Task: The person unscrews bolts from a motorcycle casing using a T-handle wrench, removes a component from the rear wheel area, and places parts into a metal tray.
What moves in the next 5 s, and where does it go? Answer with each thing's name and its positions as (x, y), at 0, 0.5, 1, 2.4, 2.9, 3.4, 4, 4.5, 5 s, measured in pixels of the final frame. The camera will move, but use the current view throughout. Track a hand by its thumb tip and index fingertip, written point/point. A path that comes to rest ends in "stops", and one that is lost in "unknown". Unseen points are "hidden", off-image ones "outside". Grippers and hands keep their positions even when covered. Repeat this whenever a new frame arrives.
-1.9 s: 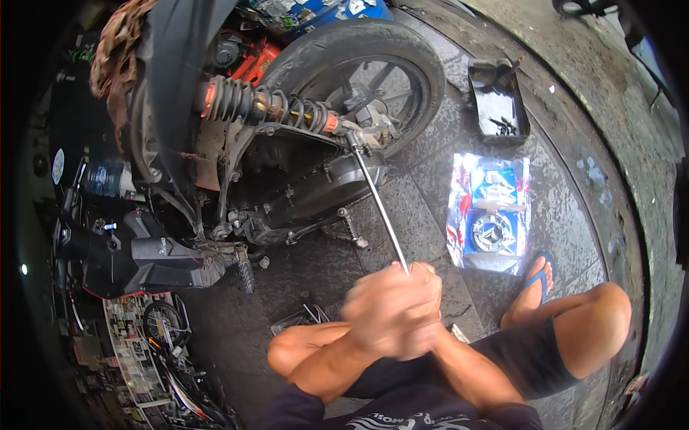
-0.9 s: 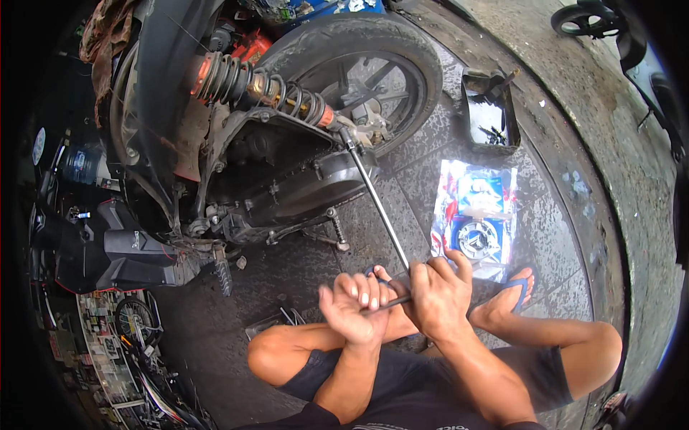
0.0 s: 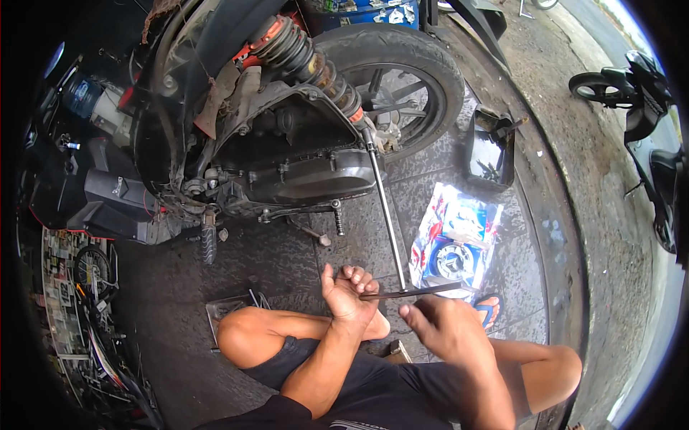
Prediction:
T-handle socket wrench: (388, 217) (391, 211) (397, 210) (392, 209) (392, 208) (383, 202) (451, 191) (511, 139) (519, 125)
left hand: (329, 261)/(349, 276) (311, 298)/(356, 314) (392, 338)/(403, 306) (397, 206)/(401, 201) (360, 243)/(393, 227) (446, 347)/(468, 270) (407, 211)/(422, 220) (411, 99)/(431, 102) (410, 102)/(430, 102)
right hand: (409, 307)/(421, 316) (381, 288)/(403, 294) (388, 275)/(402, 289) (404, 273)/(410, 262) (389, 274)/(399, 264) (408, 287)/(406, 283) (483, 259)/(476, 263) (565, 174)/(559, 190) (576, 145)/(576, 164)

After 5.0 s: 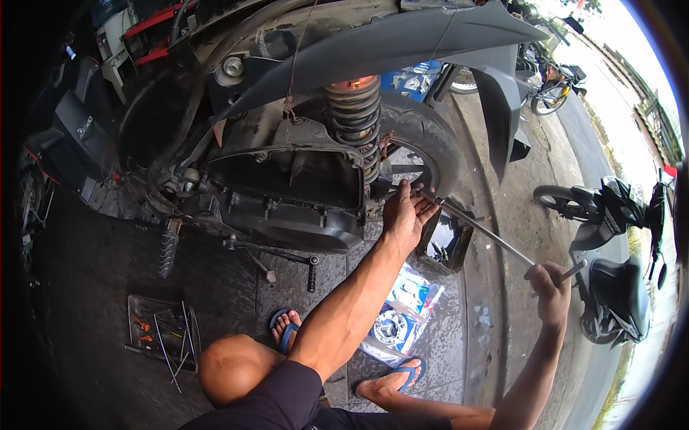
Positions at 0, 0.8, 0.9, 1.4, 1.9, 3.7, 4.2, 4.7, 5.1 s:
T-handle socket wrench: (493, 236) (494, 159) (493, 151) (532, 287) (474, 346) (465, 339) (468, 298) (482, 307) (486, 303)
small metal spanner: hidden hidden hidden (397, 144) (386, 151) (369, 210) (381, 212) (382, 315) hidden
left hand: (403, 181)/(420, 188) (400, 167)/(421, 174) (400, 165)/(420, 171) (389, 152)/(409, 152) (385, 151)/(404, 156) (382, 223)/(387, 241) (395, 244)/(405, 261) (385, 327)/(376, 334) (365, 349)/(357, 353)
right hand: (535, 265)/(529, 278) (562, 106)/(569, 144) (558, 92)/(570, 134) (620, 272)/(601, 300) (530, 340)/(519, 361) (510, 337)/(503, 345) (494, 300)/(487, 302) (503, 309)/(499, 309) (499, 308)/(500, 311)

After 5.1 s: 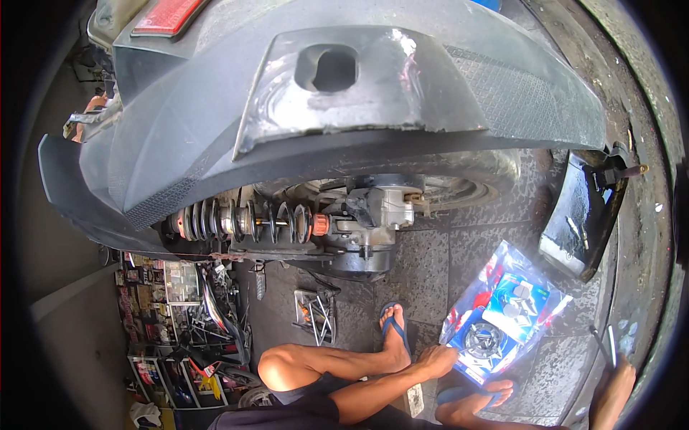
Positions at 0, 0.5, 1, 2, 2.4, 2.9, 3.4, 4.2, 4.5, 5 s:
T-handle socket wrench: (604, 347) (605, 346) (603, 353) (596, 369) (477, 345) (349, 325) hidden hidden hidden hidden
left hand: (455, 355)/(450, 356) (386, 319)/(377, 310) (335, 238)/(332, 229) (483, 343)/(476, 336) (365, 316)/(369, 318) (325, 326)/(322, 326) (326, 326)/(325, 325) (352, 332)/(353, 332) (356, 349)/(356, 351) (349, 332)/(351, 335)
right hand: (610, 367)/(615, 368) (622, 360)/(623, 354) (616, 373)/(621, 365) (599, 397)/(604, 395) (500, 367)/(514, 375) (352, 330)/(367, 338) (424, 311)/(435, 307) (546, 333)/(560, 338) (528, 313)/(538, 316) (487, 272)/(505, 270)

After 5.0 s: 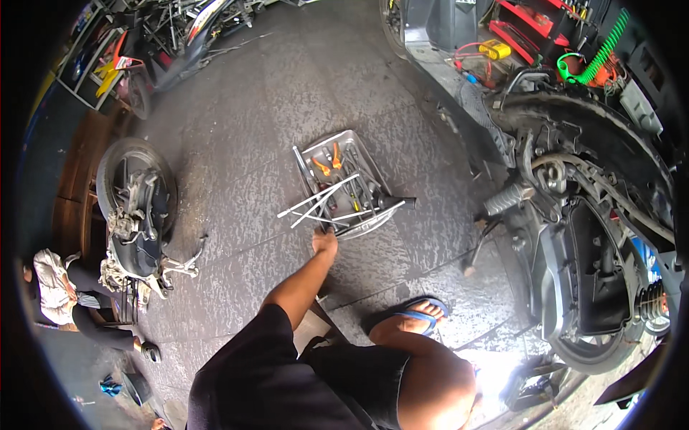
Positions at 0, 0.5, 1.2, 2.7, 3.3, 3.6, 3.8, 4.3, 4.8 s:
left hand: (325, 228)/(318, 228) (328, 239)/(315, 235) (360, 233)/(354, 222) (384, 268)/(384, 264) (374, 269)/(374, 265) (374, 271)/(374, 267) (373, 272)/(373, 269) (372, 277)/(372, 274) (369, 284)/(369, 281)
right hand: (493, 353)/(490, 359) (491, 368)/(489, 374) (481, 391)/(481, 398) (509, 390)/(495, 390) stops

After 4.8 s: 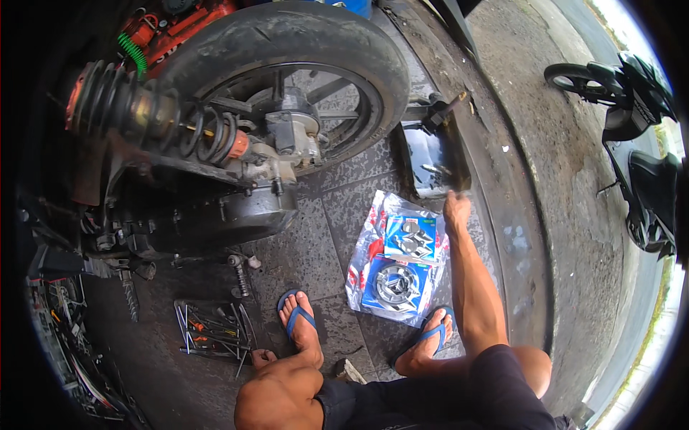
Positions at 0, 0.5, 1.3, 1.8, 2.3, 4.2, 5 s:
partly dismantled black scooter: (113, 177) (113, 177) (113, 177) (113, 177) (104, 184) (133, 177) (126, 154)
left hand: (264, 350)/(262, 349) (263, 326)/(263, 328) (219, 303)/(210, 299) unknown
right hand: (451, 189)/(450, 199) (389, 209)/(394, 214) (216, 143)/(245, 56) unknown

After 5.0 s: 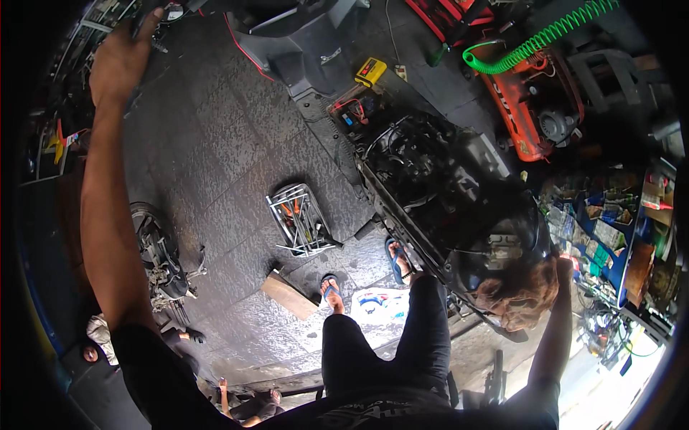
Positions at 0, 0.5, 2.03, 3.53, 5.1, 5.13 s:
partly dismantled black scooter: (415, 172) (411, 161) (412, 160) (416, 161) (474, 225) (474, 225)
left hand: (165, 7)/(136, 19) (141, 10)/(107, 10) (530, 316)/(530, 301) (542, 305)/(543, 291) (290, 338)/(291, 337) (294, 337)/(295, 336)
right hand: (553, 253)/(555, 252) (546, 236)/(543, 239) (536, 263)/(533, 264) (556, 260)/(560, 255) (399, 301)/(402, 305) (400, 305)/(403, 307)

